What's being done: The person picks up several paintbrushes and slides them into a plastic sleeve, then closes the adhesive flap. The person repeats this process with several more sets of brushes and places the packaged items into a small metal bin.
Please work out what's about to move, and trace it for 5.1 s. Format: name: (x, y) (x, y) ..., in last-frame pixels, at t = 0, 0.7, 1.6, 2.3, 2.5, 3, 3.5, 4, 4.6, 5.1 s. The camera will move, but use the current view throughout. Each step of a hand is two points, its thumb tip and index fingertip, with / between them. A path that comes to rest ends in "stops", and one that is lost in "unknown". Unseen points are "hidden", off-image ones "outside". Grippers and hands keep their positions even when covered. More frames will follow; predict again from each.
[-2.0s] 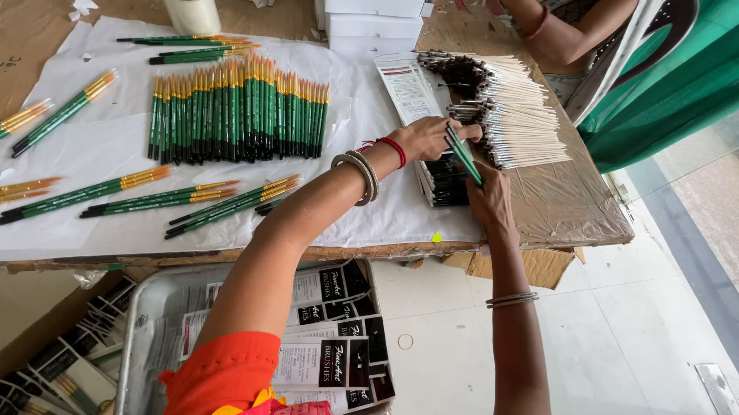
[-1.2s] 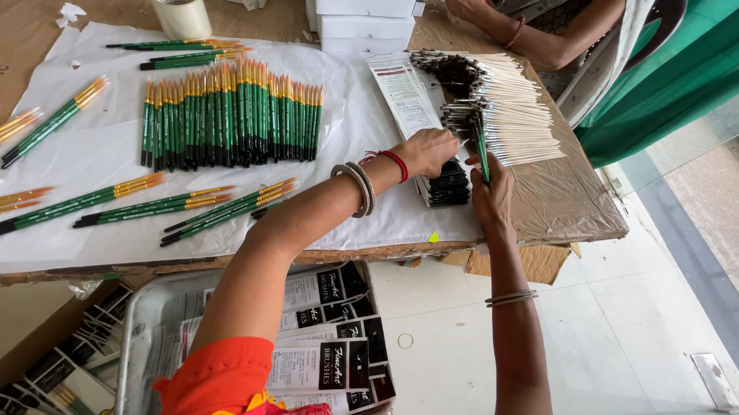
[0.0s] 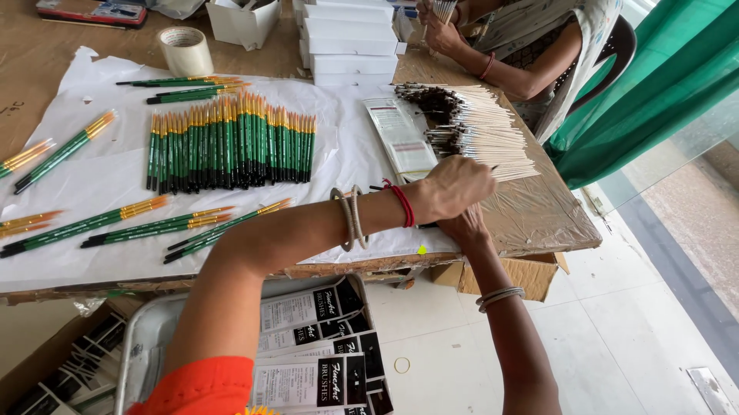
set of green paintbrushes: hidden (480, 288) (292, 293) (321, 314) (323, 328) (318, 316) (261, 317) (236, 342) (306, 363) (364, 380)
bunch of printed plastic sleeves: hidden (341, 298) (245, 355) (245, 371) (239, 384) (233, 405) (243, 349) (214, 345) (236, 340) (185, 368)
printed plastic brush sleeve: hidden hidden hidden hidden hidden hidden hidden hidden (251, 350) (361, 384)
left hand: (461, 174)/(458, 186) (243, 348)/(228, 305) (239, 387)/(240, 320) (243, 369)/(222, 345) (240, 376)/(221, 349) (242, 414)/(246, 388) (252, 379)/(246, 353) (219, 367)/(201, 361) (224, 359)/(202, 354) (142, 352)/(146, 325)
right hand: (432, 189)/(440, 191) (412, 276)/(402, 270) (261, 354)/(264, 327) (281, 353)/(280, 340) (281, 355)/(278, 333) (269, 339)/(274, 332) (238, 306)/(233, 297) (272, 353)/(286, 320) (263, 370)/(262, 355) (327, 380)/(323, 358)

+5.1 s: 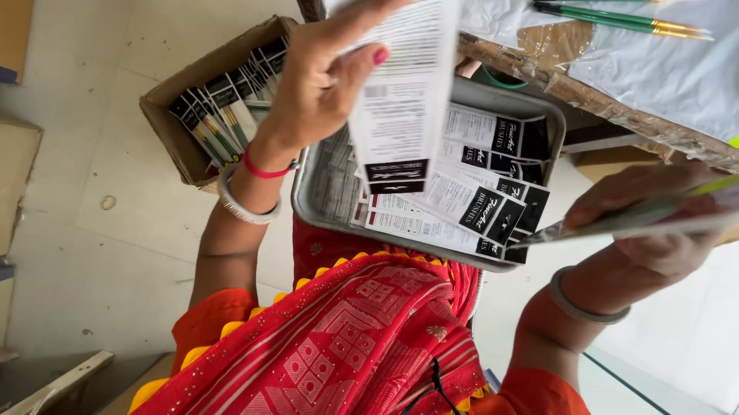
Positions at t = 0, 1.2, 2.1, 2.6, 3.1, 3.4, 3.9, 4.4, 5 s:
set of green paintbrushes: (618, 17) (618, 17) outside outside (555, 100) hidden hidden hidden hidden
bunch of printed plastic sleeves: (404, 92) (445, 171) (466, 162) (500, 137) (485, 134) (489, 145) (504, 149) (469, 168) (487, 202)
printed plastic brush sleeve: hidden hidden hidden hidden hidden hidden hidden (463, 177) (483, 210)
left hand: (375, 44)/(400, 7) (445, 176)/(467, 135) (461, 165)/(474, 144) (499, 124)/(537, 97) (494, 105)/(517, 90) (498, 127)/(493, 111) (493, 144)/(486, 125) (472, 126)/(503, 114) (507, 177)/(535, 148)
right hand: (583, 190)/(594, 165) (489, 132)/(469, 143) outside (670, 60)/(694, 34) (566, 87)/(547, 64) (529, 141)/(578, 99) (480, 170)/(485, 150) (496, 168)/(487, 152) (523, 170)/(541, 139)

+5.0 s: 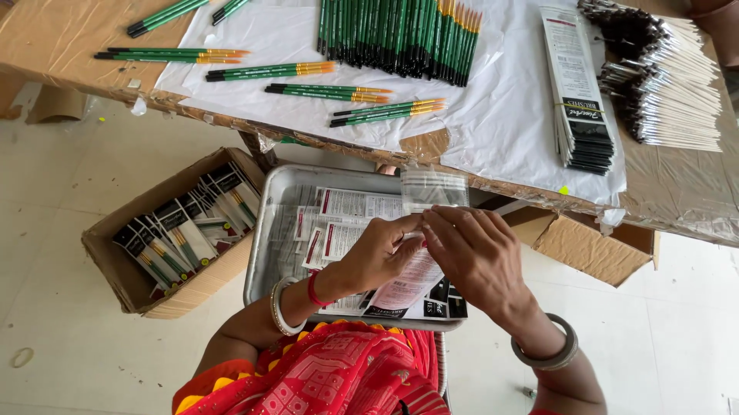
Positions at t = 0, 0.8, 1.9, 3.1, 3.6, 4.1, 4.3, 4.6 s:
set of green paintbrushes: (387, 112) (387, 112) (387, 112) (387, 112) (387, 112) (384, 116) (419, 80) (388, 124)
bunch of printed plastic sleeves: (412, 259) (407, 254) (386, 245) (400, 232) (386, 245) (382, 246) (371, 244) (373, 238)
printed plastic brush sleeve: (412, 267) (408, 270) (406, 271) (513, 80) stops
left hand: (424, 240)/(437, 217) (410, 239)/(427, 219) (400, 251)/(401, 242) (405, 211)/(412, 178) (381, 253)/(385, 241) (376, 246)/(379, 236) (367, 243)/(369, 230) (366, 238)/(367, 227)
right hand: (430, 232)/(433, 209) (548, 244)/(550, 237) (445, 253)/(448, 248) (436, 182)/(425, 186) (415, 105)/(409, 90) (417, 121)/(407, 115) (442, 108)/(434, 98) (398, 136)/(408, 139)

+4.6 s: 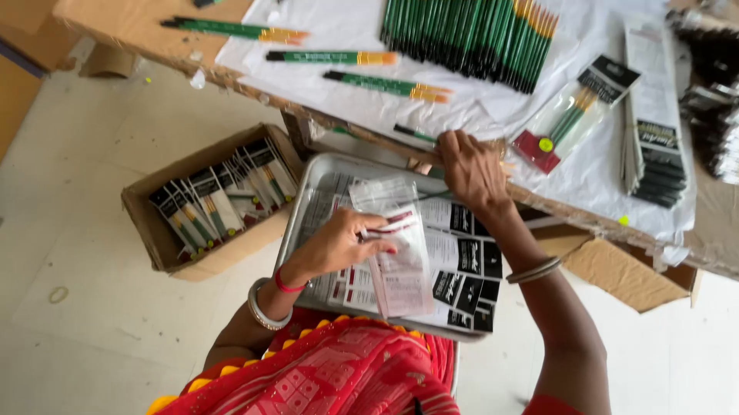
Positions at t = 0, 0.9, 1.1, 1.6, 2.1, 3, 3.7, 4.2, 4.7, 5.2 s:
set of green paintbrushes: (433, 138) (433, 186) (440, 183) (551, 85) (532, 108) (560, 178) (564, 189) (532, 208) (463, 217) hidden
bunch of printed plastic sleeves: (398, 254) (403, 251) (399, 239) (400, 238) (396, 245) (414, 242) (419, 245) (447, 216) (436, 227) (437, 266)
left hand: (392, 253)/(394, 241) (394, 194)/(390, 199) (391, 198)/(392, 198) (390, 223)/(394, 215) (386, 229)/(389, 216) (413, 230)/(444, 227) (438, 217)/(441, 205) (453, 218)/(457, 205) (443, 208)/(453, 198) (446, 241)/(438, 230)
right hand: (439, 150)/(450, 155) (425, 186)/(442, 177) (450, 174)/(457, 182) (500, 115)/(498, 100) (483, 140)/(491, 119) (499, 195)/(512, 165) (535, 162)/(638, 126) (525, 167)/(599, 148) (488, 201)/(472, 184) (432, 265)/(435, 247)

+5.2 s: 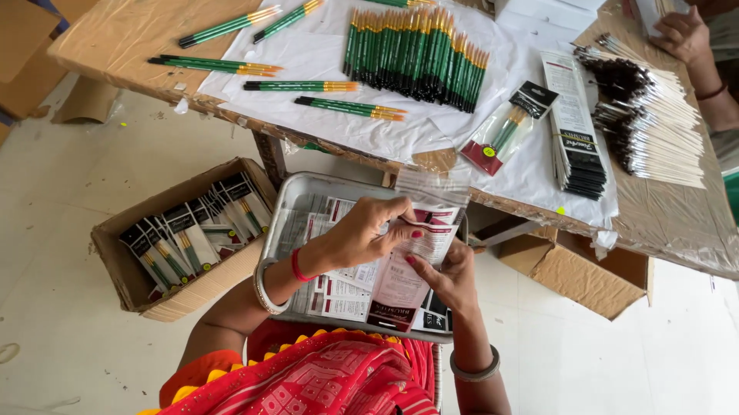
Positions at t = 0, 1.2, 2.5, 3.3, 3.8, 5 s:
set of green paintbrushes: hidden hidden hidden hidden (545, 139) (529, 130)
bunch of printed plastic sleeves: (413, 256) (420, 270) (367, 293) (363, 284) (366, 261) (384, 245)
printed plastic brush sleeve: (411, 265) (426, 280) (401, 325) (405, 308) (545, 140) (534, 129)
left hand: (419, 229)/(412, 220) (424, 260)/(440, 241) (391, 269)/(403, 263) (396, 268)/(391, 256) (378, 242)/(373, 235) (398, 217)/(405, 183)
right hand: (409, 260)/(411, 243) (448, 239)/(447, 229) (446, 273)/(444, 272) (424, 301)/(426, 270) (546, 184)/(562, 151) (403, 239)/(425, 200)

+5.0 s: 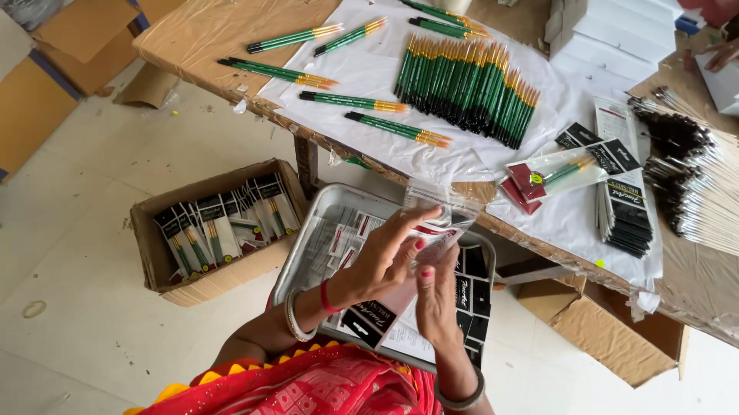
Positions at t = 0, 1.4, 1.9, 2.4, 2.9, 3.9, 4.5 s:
set of green paintbrushes: (398, 129) (390, 101) (520, 167) (565, 240) (451, 232) hidden hidden
bunch of printed plastic sleeves: (404, 271) (378, 261) (390, 251) (403, 251) (406, 250) (403, 267) (422, 237)
printed plastic brush sleeve: hidden hidden hidden hidden hidden (419, 287) (407, 299)
left hand: (423, 245)/(434, 212) (367, 246)/(369, 240) (387, 236)/(402, 214) (398, 236)/(412, 220) (417, 243)/(414, 227) (408, 253)/(427, 231) (425, 265)/(438, 250)
right hand: (425, 268)/(451, 231) (425, 127)/(419, 124) (466, 193)/(468, 183) (483, 223)/(497, 206) (484, 192)/(504, 169) (420, 294)/(460, 262) (471, 275)/(479, 274)

